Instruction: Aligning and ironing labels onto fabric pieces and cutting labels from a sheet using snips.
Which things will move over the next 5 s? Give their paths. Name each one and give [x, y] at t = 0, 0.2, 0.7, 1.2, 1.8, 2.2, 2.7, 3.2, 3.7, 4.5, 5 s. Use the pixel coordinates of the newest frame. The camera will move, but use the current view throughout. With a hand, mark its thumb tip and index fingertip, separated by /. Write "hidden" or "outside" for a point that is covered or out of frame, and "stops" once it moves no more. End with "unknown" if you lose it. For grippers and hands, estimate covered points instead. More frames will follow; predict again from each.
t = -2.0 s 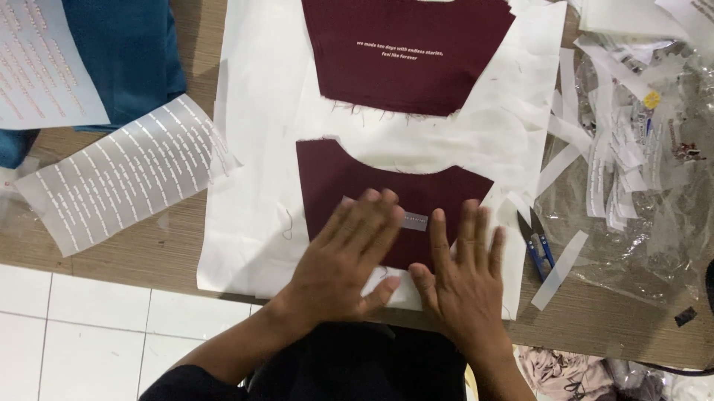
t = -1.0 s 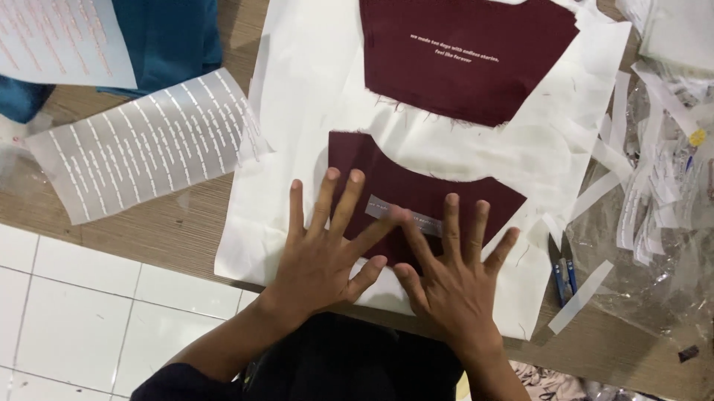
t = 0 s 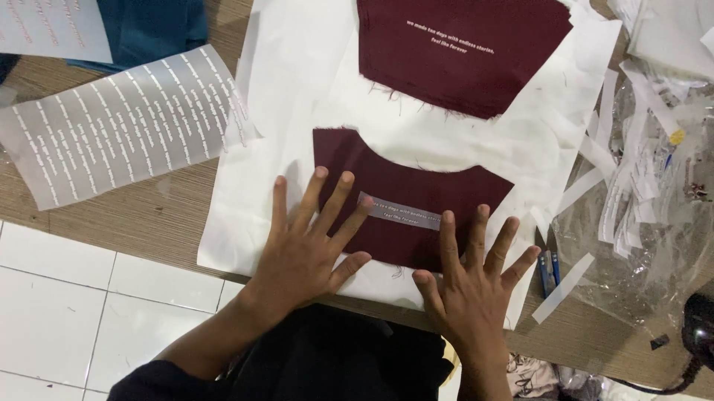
translucent label film strip: [403, 214] [402, 212] [403, 212] [398, 211] [402, 211] [391, 207] [409, 212] [387, 207] [387, 207] [387, 207] [380, 205]
left hand: [375, 257]/[373, 197] [374, 259]/[365, 191] [382, 272]/[384, 212] [384, 261]/[386, 205] [405, 272]/[401, 194] [351, 220]/[331, 143] [336, 208]/[339, 153] [336, 211]/[338, 153] [324, 223]/[339, 175] [346, 222]/[340, 188] [335, 214]/[339, 172]
right hand: [412, 274]/[448, 214] [410, 274]/[450, 212] [371, 276]/[408, 211] [379, 279]/[423, 211] [391, 284]/[429, 215] [367, 270]/[407, 200] [322, 265]/[347, 193] [394, 258]/[434, 202] [356, 270]/[384, 205] [363, 223]/[378, 194] [363, 217]/[374, 206]

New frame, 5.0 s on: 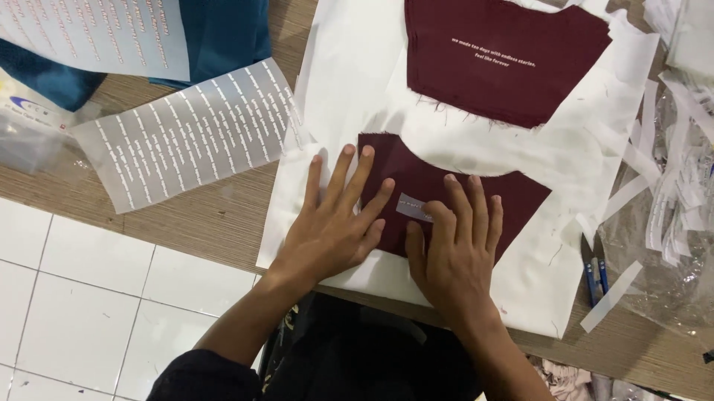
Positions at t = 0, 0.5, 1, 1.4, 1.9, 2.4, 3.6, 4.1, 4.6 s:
translucent label film strip: [424, 211] [411, 204] [471, 217] [646, 213] [608, 200] stops
black and silver electric iron: outside outside outside outside outside outside hidden hidden [551, 232]
left hand: [385, 218]/[396, 177] [385, 218]/[393, 176] [381, 216]/[393, 172] [383, 216]/[393, 168] [402, 231]/[406, 173] [401, 231]/[393, 165] [385, 217]/[370, 153] [390, 221]/[372, 153] [383, 227]/[387, 173]
right hand: [416, 220]/[427, 209] [402, 204]/[411, 203] [493, 211]/[491, 216] [693, 227]/outside [429, 236]/[462, 182] [470, 213]/[503, 165] unknown

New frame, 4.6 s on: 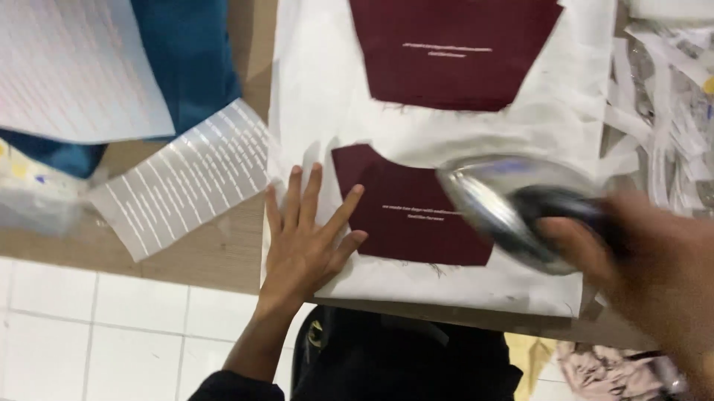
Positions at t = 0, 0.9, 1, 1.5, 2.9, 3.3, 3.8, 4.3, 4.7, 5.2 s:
maroon fabric piece: [424, 212] [424, 212] [424, 212] [424, 212] [424, 212] [424, 212] [424, 212] [422, 210] [432, 186] [446, 49]
black and silver electric iron: [535, 212] [411, 192] [412, 190] [407, 191] hidden outside outside hidden hidden hidden
left hand: [368, 236]/[361, 185] [334, 226]/[311, 169] [336, 225]/[311, 168] [366, 237]/[324, 168] [361, 231]/[343, 175] [352, 238]/[343, 184] [362, 230]/[358, 183] [351, 168]/[342, 137] [347, 140]/[350, 101] outside
right hand: [515, 230]/[561, 236] [396, 208]/[451, 210] stops

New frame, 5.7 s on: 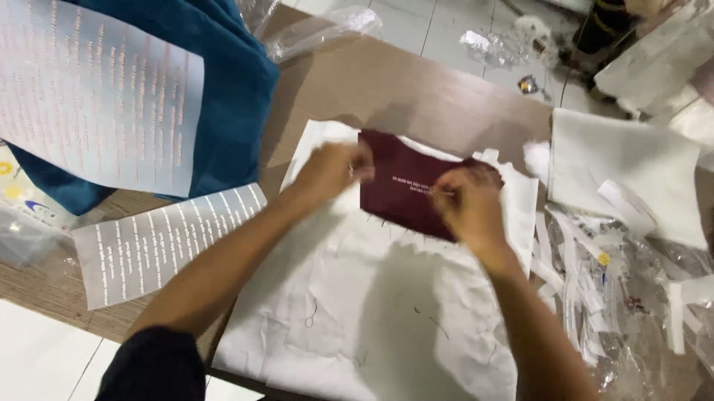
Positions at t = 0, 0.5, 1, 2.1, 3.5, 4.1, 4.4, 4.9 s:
maroon fabric piece: [422, 187] [429, 187] [441, 183] stops
stack of maroon fabric pieces: [422, 192] [425, 189] [436, 182] stops
left hand: [370, 169]/[369, 160] [351, 187]/[347, 170] [376, 189]/[374, 176] [395, 187]/[394, 175] [394, 186]/[393, 180] [383, 185]/[385, 178] [392, 188]/[390, 183] [388, 184]/[390, 184]
right hand: [433, 188]/[440, 182] [378, 205]/[381, 196] [408, 182]/[416, 180] [393, 187]/[397, 185] [403, 184]/[396, 188] [411, 183]/[399, 188] [408, 184]/[396, 188] [402, 177]/[397, 183]

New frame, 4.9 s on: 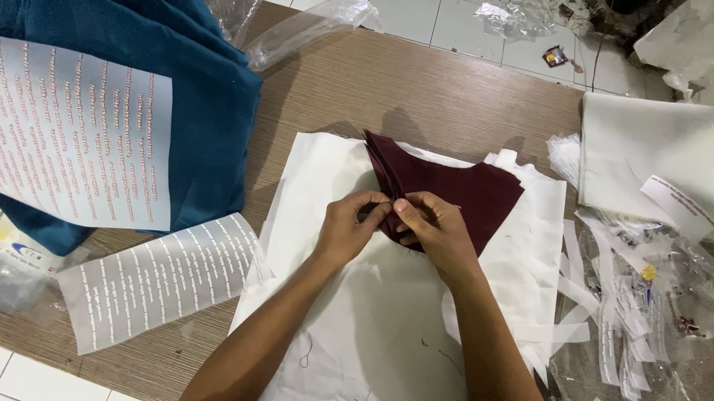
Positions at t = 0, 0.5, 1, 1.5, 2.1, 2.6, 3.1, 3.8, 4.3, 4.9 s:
left hand: [386, 203]/[388, 203] [390, 207]/[388, 193] [392, 208]/[392, 202] [399, 207]/[387, 204] [394, 209]/[387, 204] [391, 212]/[389, 204] [388, 207]/[386, 207] [388, 202]/[380, 201] [396, 207]/[373, 184] [383, 202]/[393, 191]

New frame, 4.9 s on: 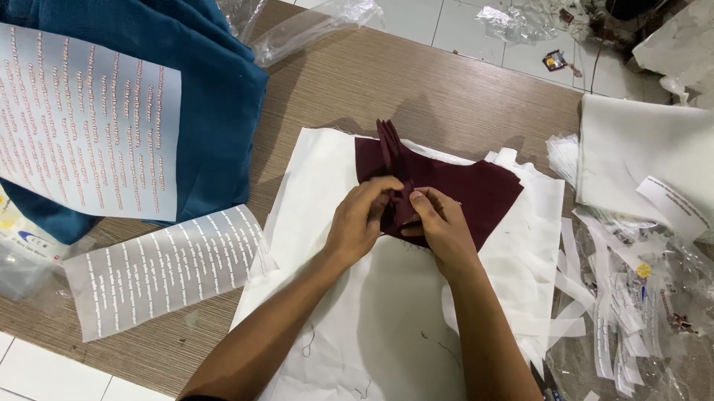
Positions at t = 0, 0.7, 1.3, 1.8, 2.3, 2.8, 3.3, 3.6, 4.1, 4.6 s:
left hand: [386, 197]/[396, 186] [381, 188]/[381, 170] [391, 197]/[379, 183] [386, 196]/[374, 187] [383, 198]/[371, 178] [391, 199]/[373, 174] [380, 190]/[367, 168] [401, 204]/[372, 161] [391, 201]/[381, 185] [388, 199]/[379, 190]
right hand: [412, 192]/[402, 197] [413, 192]/[402, 199] [411, 191]/[398, 200] [407, 195]/[398, 201] [401, 204]/[398, 204] [401, 198]/[400, 203] [413, 193]/[404, 198] stops

